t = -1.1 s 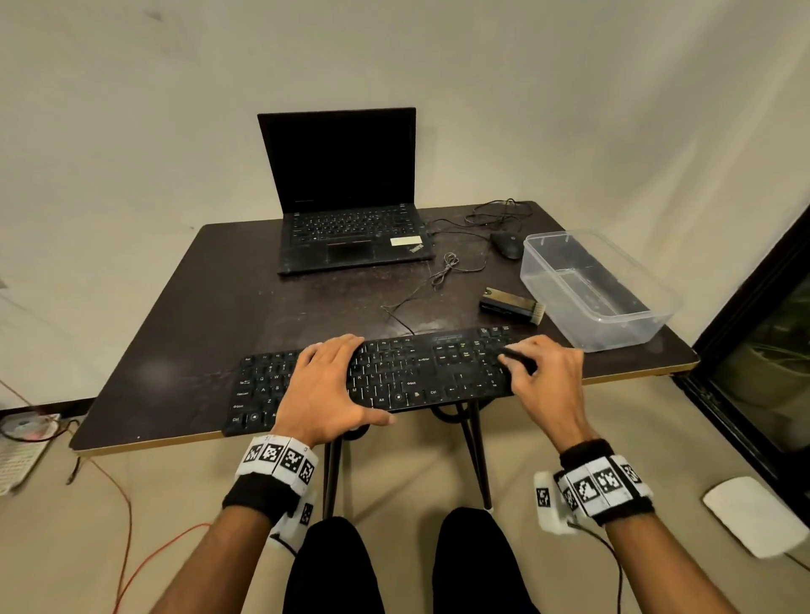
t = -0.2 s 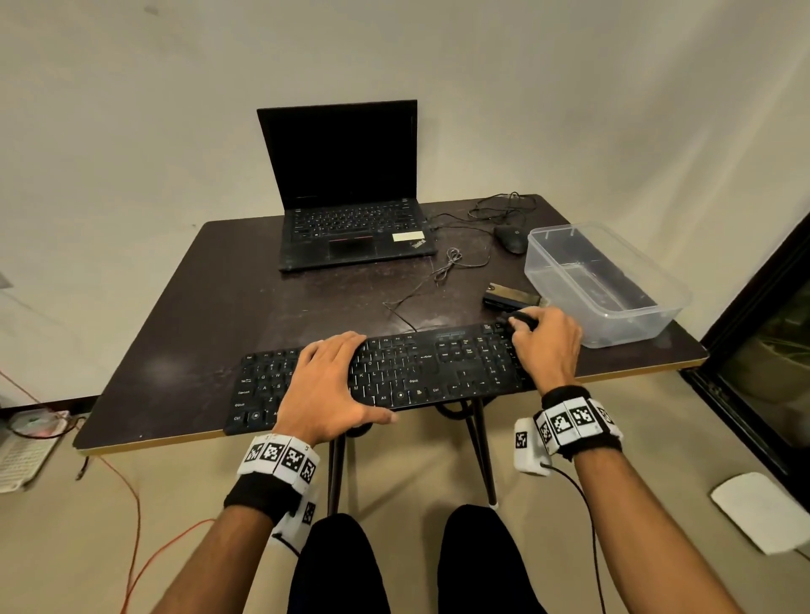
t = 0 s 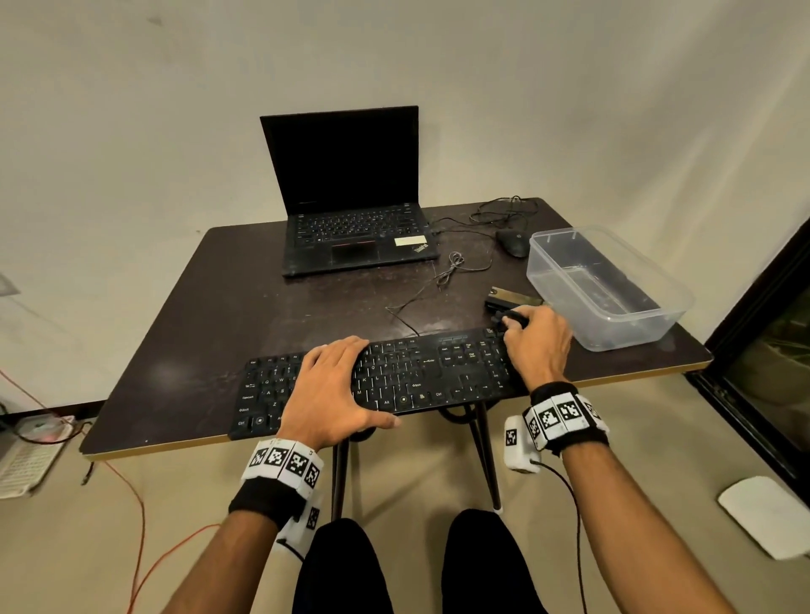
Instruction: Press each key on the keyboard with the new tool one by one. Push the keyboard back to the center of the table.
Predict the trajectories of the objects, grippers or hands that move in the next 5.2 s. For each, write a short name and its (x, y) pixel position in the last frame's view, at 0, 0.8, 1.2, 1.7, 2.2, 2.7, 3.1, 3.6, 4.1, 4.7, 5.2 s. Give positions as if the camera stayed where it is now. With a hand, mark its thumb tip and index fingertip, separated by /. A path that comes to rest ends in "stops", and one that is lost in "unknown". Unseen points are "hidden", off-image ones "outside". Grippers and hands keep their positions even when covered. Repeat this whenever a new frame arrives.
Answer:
black cleaning cloth: (511, 319) (486, 322) (460, 343) (458, 338) (461, 330) (447, 366) (516, 356) (454, 390) (564, 368) (540, 345) (543, 328)
left hand: (402, 420)/(368, 341) (400, 421)/(368, 342) (401, 420)/(369, 340) (401, 419)/(367, 341) (401, 421)/(367, 342) (400, 421)/(367, 341) (401, 419)/(367, 341) (401, 420)/(367, 341) (402, 419)/(368, 340) (401, 420)/(368, 340) (285, 379)/(238, 370)
right hand: (508, 319)/(507, 314) (477, 322)/(475, 323) (453, 339)/(449, 341) (450, 337)/(448, 338) (454, 331)/(451, 334) (435, 365)/(431, 360) (507, 359)/(504, 349) (452, 394)/(445, 387) (564, 361)/(566, 355) (520, 354)/(550, 337) (514, 365)/(536, 351)

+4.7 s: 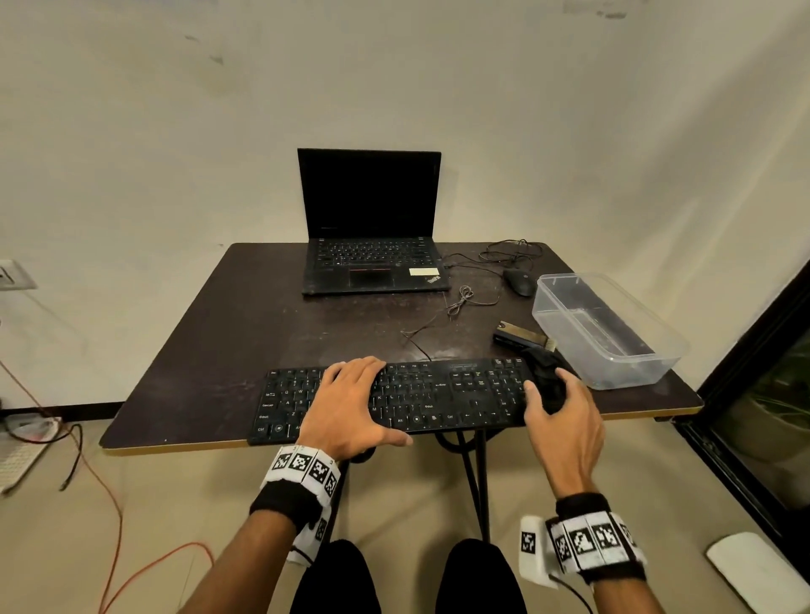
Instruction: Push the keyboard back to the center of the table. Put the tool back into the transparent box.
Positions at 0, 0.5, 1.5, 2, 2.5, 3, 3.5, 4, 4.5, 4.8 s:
black external keyboard: (397, 398) (399, 397) (374, 334) (373, 311) (373, 310) (375, 311) (379, 311) (390, 309) (381, 312) (381, 312)
black cleaning cloth: (545, 379) (549, 363) (549, 363) hidden hidden hidden hidden (515, 328) (543, 384) (562, 399)
black and tan brush tool: (521, 338) (521, 338) (521, 338) hidden hidden hidden hidden hidden (536, 333) (541, 338)
left hand: (414, 438)/(385, 360) (309, 389)/(259, 378) (285, 295)/(296, 314) (293, 269)/(304, 281) (296, 270)/(312, 280) (297, 275)/(312, 293) (305, 272)/(320, 287) (352, 285)/(342, 279) (533, 345)/(521, 309) (554, 357)/(525, 310)
right hand: (528, 384)/(556, 371) (522, 394)/(542, 384) (457, 322)/(479, 315) (447, 296)/(469, 295) (445, 295)/(464, 297) (448, 300)/(467, 294) (452, 307)/(474, 293) (498, 324)/(507, 310) (538, 385)/(542, 366) (560, 410)/(565, 405)

